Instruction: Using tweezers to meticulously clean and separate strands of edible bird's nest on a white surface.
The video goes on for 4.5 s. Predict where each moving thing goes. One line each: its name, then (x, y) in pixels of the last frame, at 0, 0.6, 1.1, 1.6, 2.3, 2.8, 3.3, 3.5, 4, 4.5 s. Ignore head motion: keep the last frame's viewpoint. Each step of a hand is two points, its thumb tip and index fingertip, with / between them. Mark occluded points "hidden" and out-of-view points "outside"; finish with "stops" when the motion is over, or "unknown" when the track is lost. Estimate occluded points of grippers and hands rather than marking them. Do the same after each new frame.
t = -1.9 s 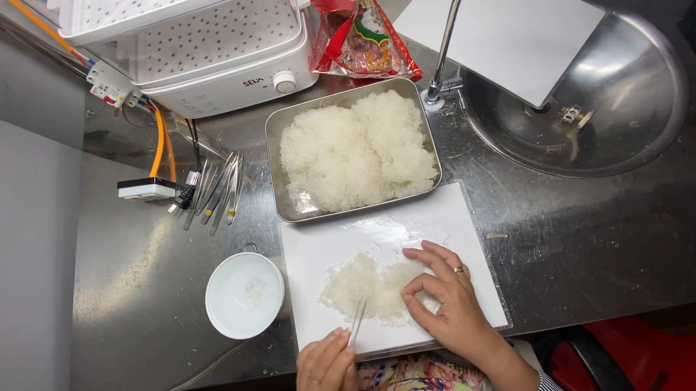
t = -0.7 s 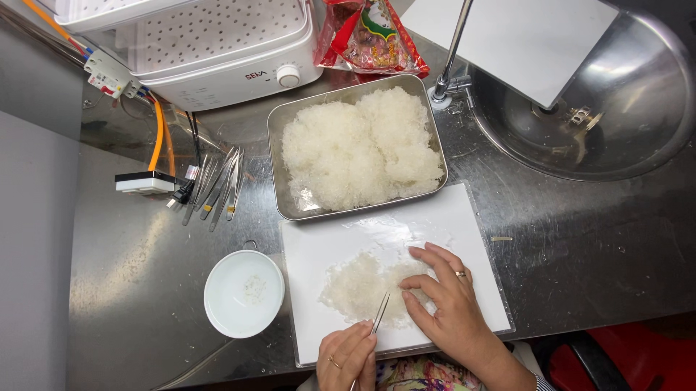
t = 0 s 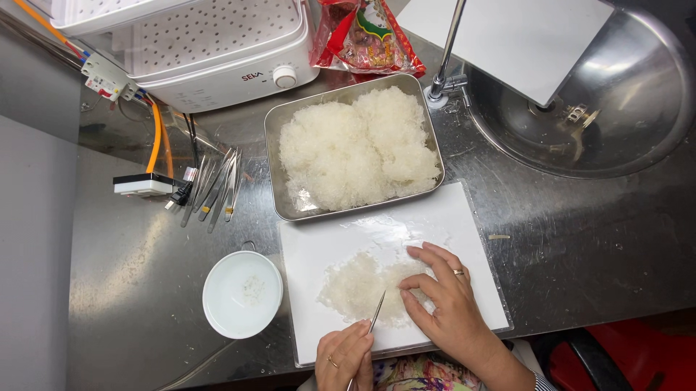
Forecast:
metal tweezers: (374, 319) (381, 327) (338, 333) (260, 342) (337, 316) (333, 326) (349, 325) stops
left hand: (366, 351)/(371, 337) (368, 359)/(375, 346) (328, 363)/(341, 344) (266, 382)/(261, 362) (334, 345)/(336, 332) (329, 359)/(331, 343) (341, 362)/(344, 346) (344, 358)/(345, 343) (344, 358)/(347, 343) (353, 356)/(353, 345)
right hand: (403, 292)/(402, 291) (397, 304)/(393, 298) (410, 294)/(400, 291) (396, 308)/(390, 300) (389, 306)/(393, 311) (373, 313)/(370, 307) (376, 307)/(376, 306) stops

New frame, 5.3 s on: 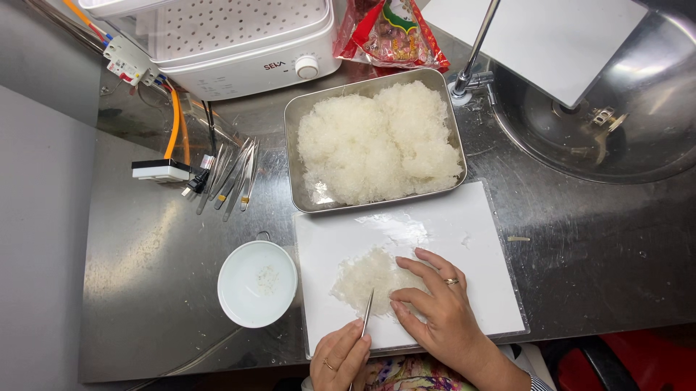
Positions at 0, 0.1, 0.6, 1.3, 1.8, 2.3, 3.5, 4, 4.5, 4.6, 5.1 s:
metal tweezers: (367, 316) (367, 316) (373, 328) (368, 330) (257, 322) (333, 327) (351, 328) (350, 319) (348, 318) (349, 320) (361, 330)
left hand: (368, 346)/(367, 337) (368, 345)/(367, 337) (352, 353)/(363, 342) (343, 349)/(358, 340) (255, 351)/(256, 338) (326, 360)/(327, 345) (338, 355)/(344, 343) (341, 348)/(345, 333) (337, 349)/(343, 335) (335, 352)/(344, 336) (343, 356)/(353, 343)
right hand: (394, 301)/(394, 300) (393, 301)/(393, 301) (390, 311)/(391, 291) (404, 305)/(406, 311) (384, 313)/(383, 296) (392, 305)/(393, 302) (375, 307)/(370, 292) (376, 308)/(372, 293) (377, 308)/(373, 293) (377, 307)/(373, 293) (379, 306)/(378, 297)

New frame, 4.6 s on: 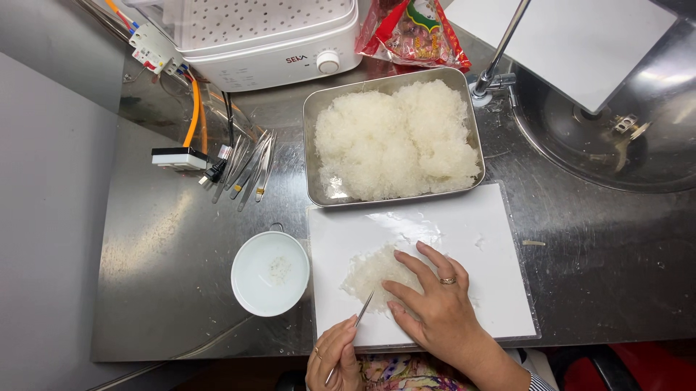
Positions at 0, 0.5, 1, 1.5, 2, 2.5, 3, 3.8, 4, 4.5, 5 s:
metal tweezers: (361, 314) (373, 324) (370, 322) (278, 312) (375, 320) (378, 320) (379, 318) (375, 317) (372, 317) (283, 313) (331, 323)
left hand: (347, 344)/(355, 329) (355, 349)/(364, 337) (350, 347)/(360, 335) (281, 344)/(276, 332) (363, 352)/(368, 337) (367, 352)/(371, 338) (366, 349)/(372, 334) (360, 344)/(368, 333) (354, 344)/(362, 331) (273, 355)/(275, 336) (331, 363)/(328, 347)
right hand: (390, 303)/(386, 289) (392, 302)/(391, 292) (404, 296)/(404, 301) (404, 295)/(405, 300) (408, 293)/(408, 295) (397, 301)/(401, 298) (400, 296)/(405, 298) (403, 296)/(407, 298) (403, 296)/(407, 299) (398, 304)/(396, 292) (402, 286)/(399, 281)

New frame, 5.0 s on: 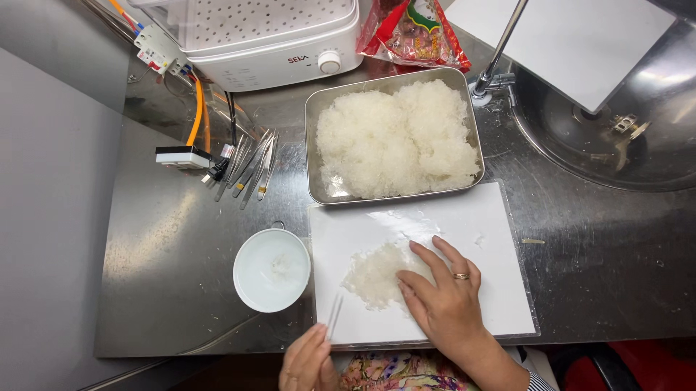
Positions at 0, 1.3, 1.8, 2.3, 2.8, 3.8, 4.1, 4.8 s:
metal tweezers: (333, 319) (365, 321) (368, 324) (363, 324) (382, 332) (393, 331) stops
left hand: (333, 359)/(329, 343) (355, 357)/(359, 339) (357, 359)/(361, 341) (353, 359)/(358, 342) (369, 367)/(375, 352) (381, 366)/(387, 348) stops
right hand: (403, 283)/(401, 278) (407, 301)/(399, 289) (418, 291)/(411, 286) (411, 300)/(404, 288) (414, 300)/(406, 293) stops

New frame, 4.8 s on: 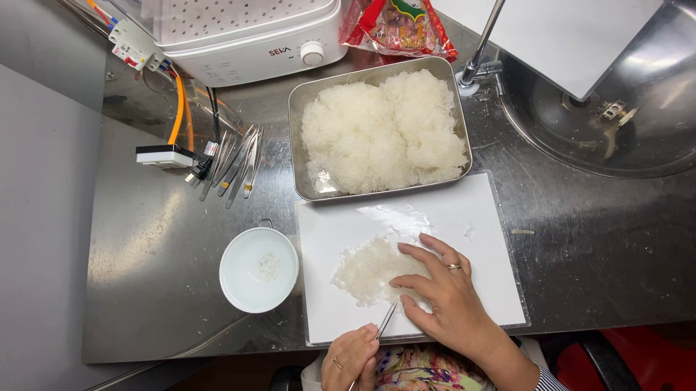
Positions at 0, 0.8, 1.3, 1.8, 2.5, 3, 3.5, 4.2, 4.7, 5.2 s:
metal tweezers: (384, 324) (383, 325) (379, 322) (376, 323) (384, 318) (384, 315) (358, 318) (258, 306) (373, 304) (380, 297)
left hand: (370, 359)/(377, 342) (370, 356)/(377, 339) (362, 353)/(370, 339) (354, 351)/(364, 337) (361, 348)/(370, 331) (362, 345)/(373, 331) (338, 347)/(350, 331) (261, 340)/(259, 327) (366, 343)/(369, 326) (374, 330)/(379, 315)
right hand: (404, 298)/(393, 289) (404, 297)/(393, 288) (403, 299)/(391, 294) (396, 301)/(393, 300) (406, 296)/(406, 301) (407, 296)/(407, 302) (402, 298)/(404, 275) (406, 282)/(404, 255) (401, 280)/(395, 265) (401, 277)/(396, 264)

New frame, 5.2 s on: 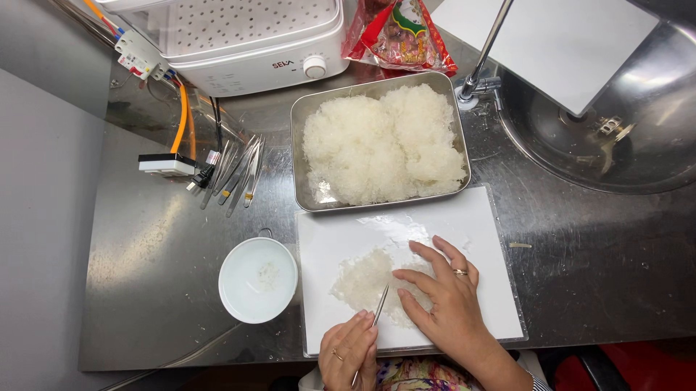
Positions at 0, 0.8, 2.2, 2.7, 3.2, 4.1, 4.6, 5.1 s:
metal tweezers: (378, 311) (386, 318) (387, 319) (298, 322) (278, 332) (357, 331) (355, 322) (355, 323)
left hand: (371, 344)/(377, 329) (373, 357)/(378, 340) (369, 353)/(378, 337) (292, 367)/(291, 343) (267, 372)/(268, 353) (345, 366)/(349, 351) (348, 360)/(350, 345) (347, 359)/(350, 344)
right hand: (400, 290)/(394, 277) (400, 299)/(397, 290) (407, 297)/(404, 299) (408, 295)/(409, 300) (420, 298)/(402, 307) (395, 305)/(383, 296) stops

